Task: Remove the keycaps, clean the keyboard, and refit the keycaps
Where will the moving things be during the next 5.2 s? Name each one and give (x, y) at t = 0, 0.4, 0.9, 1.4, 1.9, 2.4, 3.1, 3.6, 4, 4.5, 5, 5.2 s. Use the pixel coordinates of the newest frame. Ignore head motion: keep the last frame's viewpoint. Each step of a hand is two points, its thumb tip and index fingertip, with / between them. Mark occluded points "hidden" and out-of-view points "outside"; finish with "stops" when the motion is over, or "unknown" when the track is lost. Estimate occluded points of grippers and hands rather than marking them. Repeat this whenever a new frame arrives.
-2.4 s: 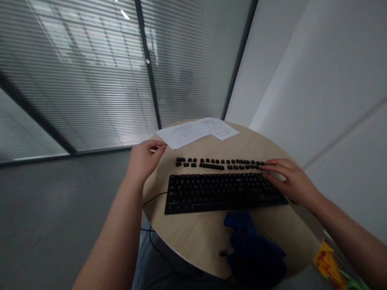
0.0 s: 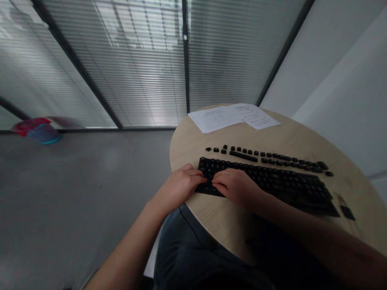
left hand: (203, 183)/(208, 184) (202, 184)/(208, 184) (203, 185)/(207, 182) (200, 185)/(206, 181) (200, 186)/(207, 182) (196, 189)/(206, 180) (205, 193)/(210, 183) (197, 193)/(205, 181) (195, 193)/(203, 182) stops

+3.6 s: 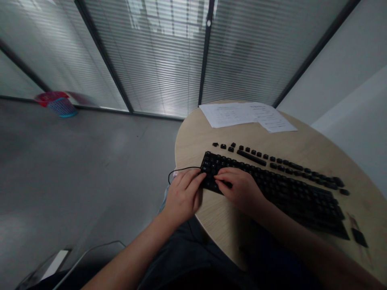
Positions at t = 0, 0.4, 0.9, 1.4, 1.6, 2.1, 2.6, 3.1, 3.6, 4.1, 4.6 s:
small black keycap: hidden hidden hidden hidden hidden (216, 177) (214, 178) (226, 167) (221, 177) (218, 178) hidden
left hand: (197, 187)/(207, 175) (195, 186)/(205, 176) (193, 186)/(203, 176) (194, 186)/(202, 176) (193, 186)/(202, 177) (195, 185)/(203, 177) (209, 182)/(213, 176) (211, 179)/(214, 175) (212, 178)/(216, 175) (213, 179)/(217, 176) (210, 185)/(217, 181)
right hand: (219, 181)/(213, 181) (219, 180)/(215, 182) (219, 181)/(215, 184) (219, 181)/(215, 184) (219, 181)/(217, 185) (217, 180)/(215, 183) (218, 181)/(214, 182) (230, 172)/(225, 169) (226, 178)/(219, 180) (222, 181)/(217, 183) (228, 174)/(222, 175)

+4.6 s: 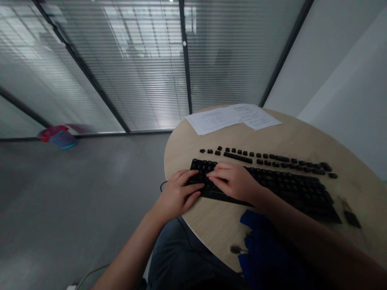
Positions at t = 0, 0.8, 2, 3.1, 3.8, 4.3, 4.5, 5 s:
small black keycap: (220, 148) (220, 147) (209, 185) (207, 186) hidden hidden hidden hidden
small black keycap: (227, 149) (227, 148) (214, 186) (219, 187) hidden hidden hidden hidden
left hand: (197, 192)/(204, 187) (218, 148)/(221, 148) (209, 188)/(211, 190) (208, 188)/(210, 187) (210, 189)/(209, 189) (207, 187)/(211, 185) stops
right hand: (212, 178)/(207, 180) (228, 149)/(227, 150) (216, 189)/(216, 192) (224, 188)/(220, 187) (254, 179)/(245, 177) (253, 180)/(243, 179) stops

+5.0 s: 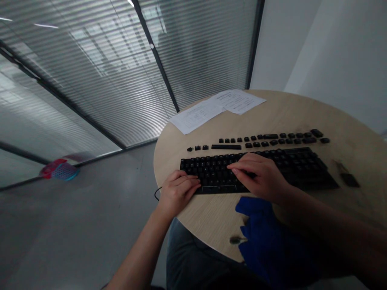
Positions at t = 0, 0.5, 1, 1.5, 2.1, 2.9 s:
right hand: (235, 170)/(227, 171) (232, 170)/(225, 166) (230, 172)/(223, 161) (231, 173)/(224, 163) stops

